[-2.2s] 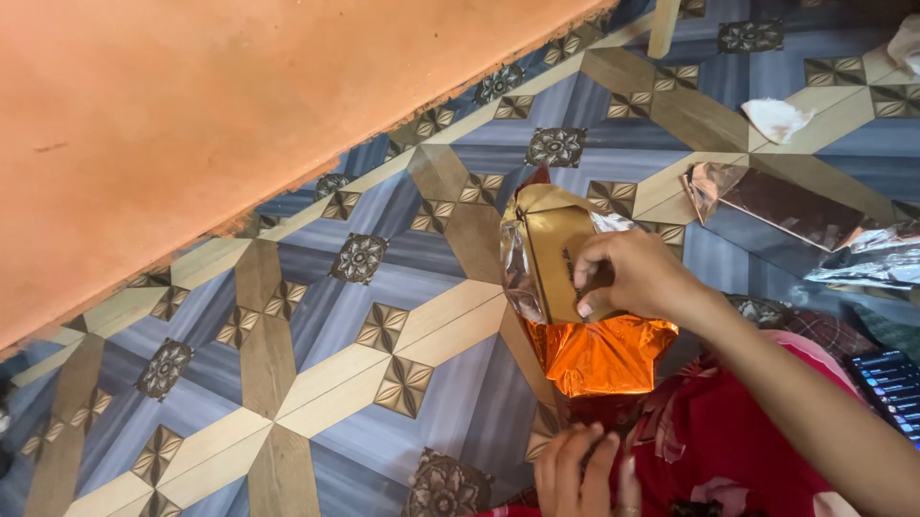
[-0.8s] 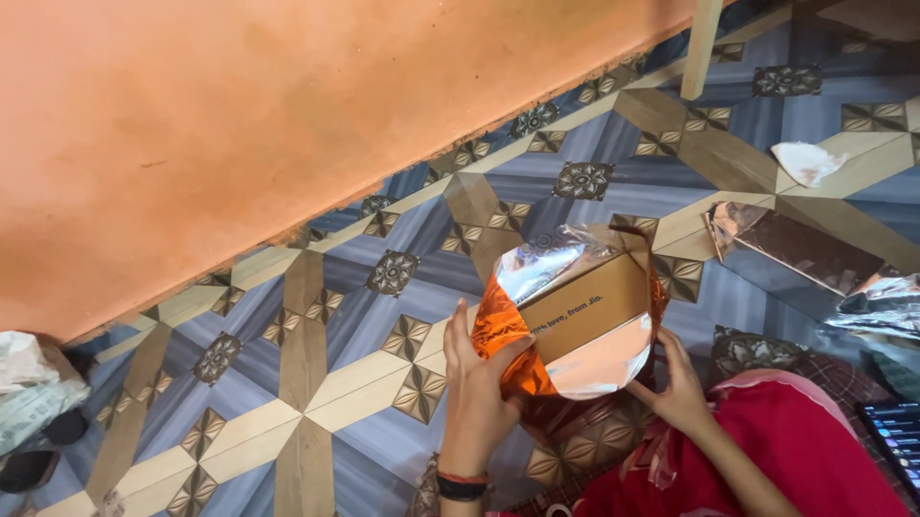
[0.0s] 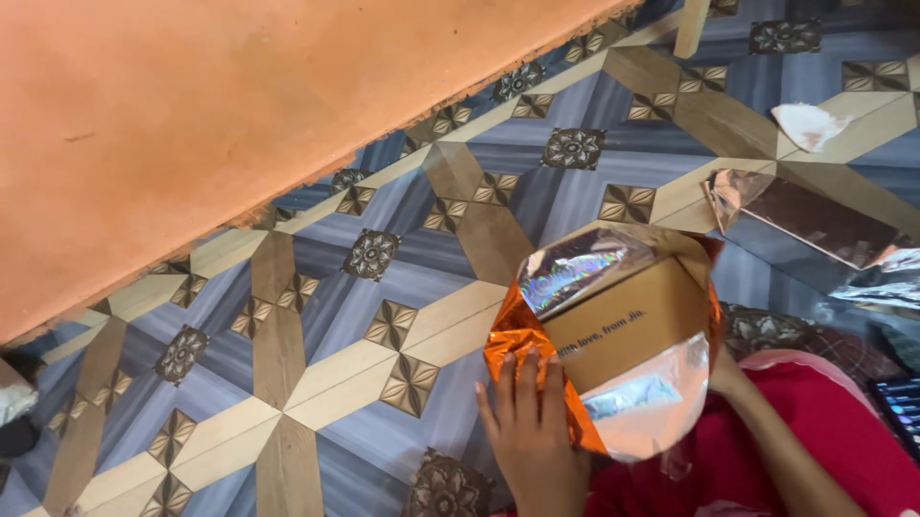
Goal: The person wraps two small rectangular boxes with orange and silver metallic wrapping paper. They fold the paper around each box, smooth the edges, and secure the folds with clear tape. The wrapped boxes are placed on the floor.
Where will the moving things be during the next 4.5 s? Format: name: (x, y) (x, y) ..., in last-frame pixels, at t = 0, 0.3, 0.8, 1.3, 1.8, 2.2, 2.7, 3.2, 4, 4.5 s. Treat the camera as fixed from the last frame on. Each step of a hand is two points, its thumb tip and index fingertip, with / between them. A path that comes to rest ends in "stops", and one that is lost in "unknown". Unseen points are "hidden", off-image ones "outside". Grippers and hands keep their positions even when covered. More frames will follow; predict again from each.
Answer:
cardboard box in orange foil wrapping paper: (611, 337) (600, 354) (527, 362) (529, 349) (527, 350) (525, 347) (523, 342) (533, 353) stops
left hand: (571, 410)/(550, 358) (587, 423)/(552, 373) (641, 434)/(571, 403) (607, 364)/(589, 391) (607, 347)/(573, 363) (582, 343)/(564, 364) (574, 336)/(558, 353) (574, 351)/(551, 370) (644, 418)/(575, 364) (640, 415)/(573, 364)
right hand: (664, 350)/(665, 328) (658, 376)/(663, 352) (590, 399)/(615, 371) (589, 407)/(618, 368) (586, 411)/(617, 368) (585, 412)/(618, 373) (590, 408)/(620, 377) (602, 442)/(646, 373) (617, 421)/(608, 385) (760, 310)/(780, 292)

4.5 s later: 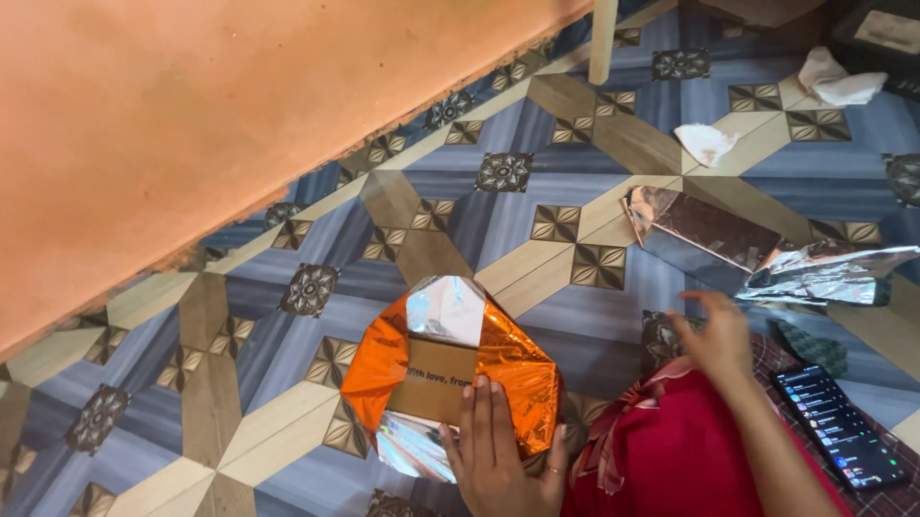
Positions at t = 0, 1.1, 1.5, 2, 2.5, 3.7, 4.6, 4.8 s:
cardboard box in orange foil wrapping paper: (450, 379) (449, 383) (452, 379) (453, 374) (464, 366) (457, 361) (463, 354) (467, 351)
piece of clear tape: hidden hidden hidden (746, 256) (657, 363) (485, 362) hidden hidden
left hand: (559, 426)/(492, 383) (560, 430)/(495, 394) (561, 423)/(496, 390) (564, 417)/(499, 382) (573, 412)/(509, 371) (575, 405)/(490, 401) (580, 400)/(506, 365) (581, 403)/(510, 360)
right hand: (669, 313)/(684, 295) (759, 252)/(764, 244) (751, 253)/(756, 240) (753, 258)/(749, 252) (660, 345)/(627, 321) (496, 364)/(480, 358) (489, 357)/(427, 325) (491, 356)/(445, 321)

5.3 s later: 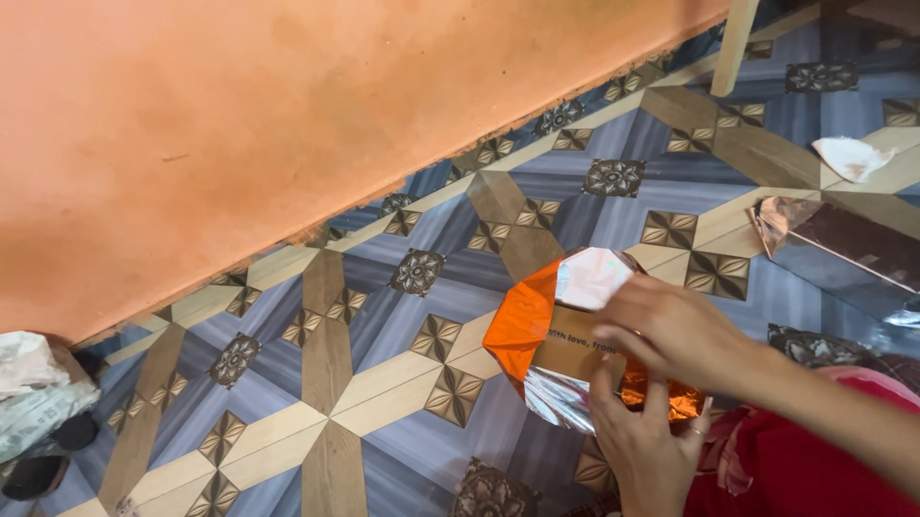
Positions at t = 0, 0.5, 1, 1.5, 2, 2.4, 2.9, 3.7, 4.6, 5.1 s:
cardboard box in orange foil wrapping paper: (586, 342) (582, 342) (577, 360) (592, 382) (622, 397) (615, 373) (599, 373) (625, 391) (635, 409) (634, 413)
left hand: (707, 406)/(654, 356) (664, 451)/(616, 413) (482, 439)/(481, 430) (500, 459)/(465, 437) (561, 473)/(497, 434) (547, 449)/(542, 431) (544, 423)/(533, 420) (545, 436)/(504, 422) (547, 442)/(501, 437) (547, 447)/(529, 460)
right hand: (600, 339)/(602, 325) (660, 367)/(636, 336) (655, 434)/(674, 374) (679, 427)/(675, 383) (704, 407)/(720, 329) (718, 384)/(703, 365) (687, 370)/(681, 349) (711, 379)/(715, 376) (710, 387)/(726, 378) (707, 385)/(721, 370)

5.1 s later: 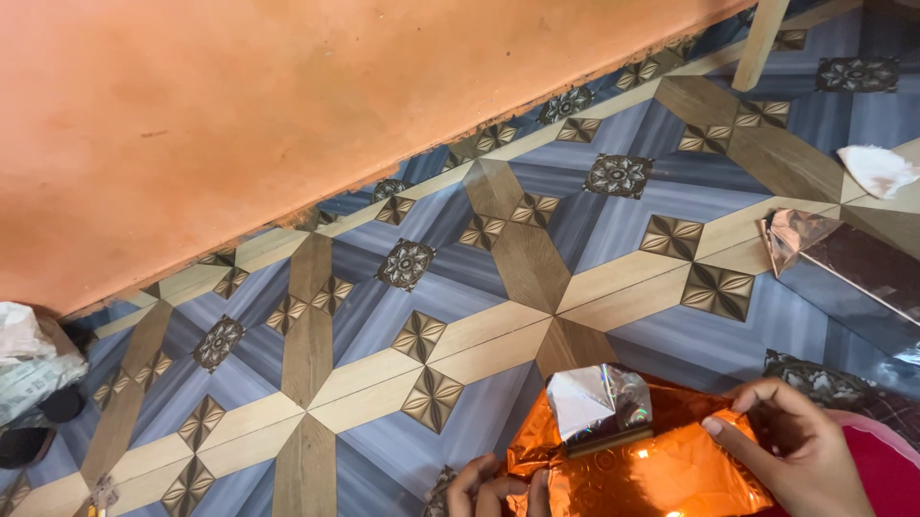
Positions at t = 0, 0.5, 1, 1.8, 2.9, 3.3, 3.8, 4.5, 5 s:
cardboard box in orange foil wrapping paper: (632, 452) (630, 451) (614, 432) (585, 410) (590, 418) (594, 413) (603, 408) (600, 403) (604, 392)
piece of clear tape: hidden hidden hidden hidden hidden hidden hidden (894, 298) (835, 283)
left hand: (535, 477)/(514, 490) (655, 485)/(635, 479) (656, 458)/(646, 427) (638, 491)/(613, 394) (644, 455)/(615, 418) (637, 443)/(620, 414) (633, 437)/(622, 407) (625, 432)/(618, 403) (645, 458)/(625, 391)
right hand: (720, 432)/(738, 415) (713, 422)/(733, 412) (704, 404)/(730, 393) (852, 378)/(869, 371) (890, 287)/(895, 290) (883, 296)/(894, 298) (866, 281)/(900, 273) (879, 290)/(891, 281) (835, 295)/(834, 273)

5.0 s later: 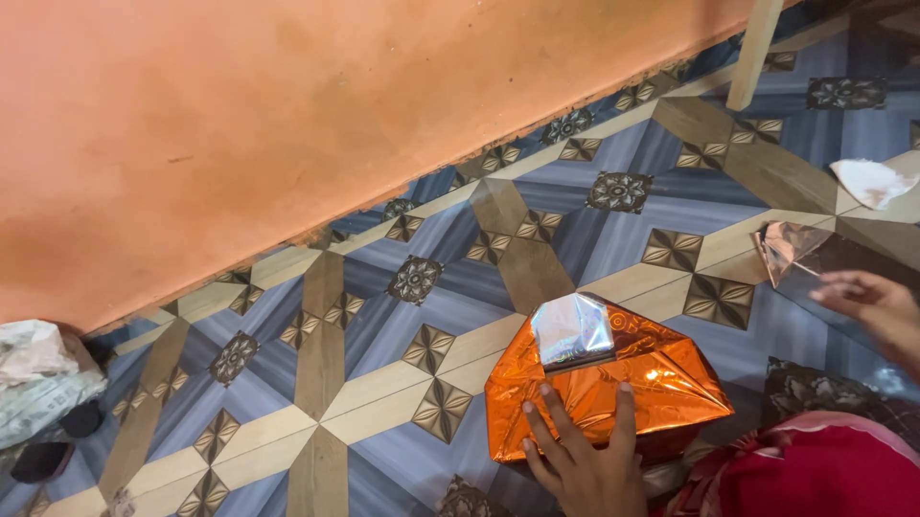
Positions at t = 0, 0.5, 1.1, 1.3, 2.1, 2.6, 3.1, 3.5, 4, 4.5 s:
cardboard box in orange foil wrapping paper: (601, 382) (599, 391) (605, 398) (605, 397) (606, 394) (612, 394) (602, 399) (604, 403) (599, 400) (601, 411)
piece of clear tape: (815, 287) (651, 382) (605, 377) (606, 378) (599, 377) (601, 372) hidden hidden hidden hidden
left hand: (641, 444)/(620, 379) (632, 439)/(626, 388) (631, 449)/(635, 396) (632, 448)/(638, 400) (643, 450)/(642, 406) (646, 453)/(643, 408) (638, 447)/(636, 401) (644, 461)/(639, 408) (656, 473)/(636, 406) (654, 466)/(595, 386)
right hand: (815, 298)/(814, 278) (665, 398)/(652, 364) (612, 379)/(612, 347) (613, 382)/(613, 348) (601, 388)/(611, 338) (597, 391)/(610, 325) (616, 382)/(626, 327) (618, 347)/(635, 329) (610, 326)/(618, 335) (609, 331)/(609, 324)

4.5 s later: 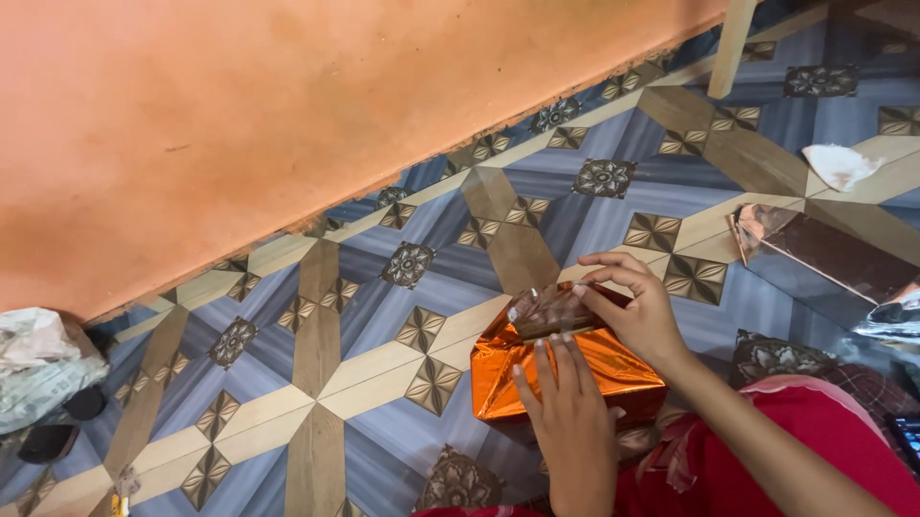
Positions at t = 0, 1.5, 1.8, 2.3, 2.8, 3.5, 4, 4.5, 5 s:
left hand: (618, 410)/(565, 341) (626, 426)/(559, 346) (603, 414)/(543, 351) (580, 413)/(514, 359) (525, 403)/(467, 364) (520, 351)/(503, 325) (496, 351)/(503, 333) (506, 364)/(519, 355) (522, 375)/(529, 374)
right hand: (577, 291)/(578, 285) (574, 298)/(581, 293) (678, 292)/(661, 297) (634, 364)/(624, 324) (650, 349)/(677, 292) (633, 330)/(631, 308) (639, 324)/(628, 318) (633, 327)/(624, 329) (634, 354)/(620, 356)

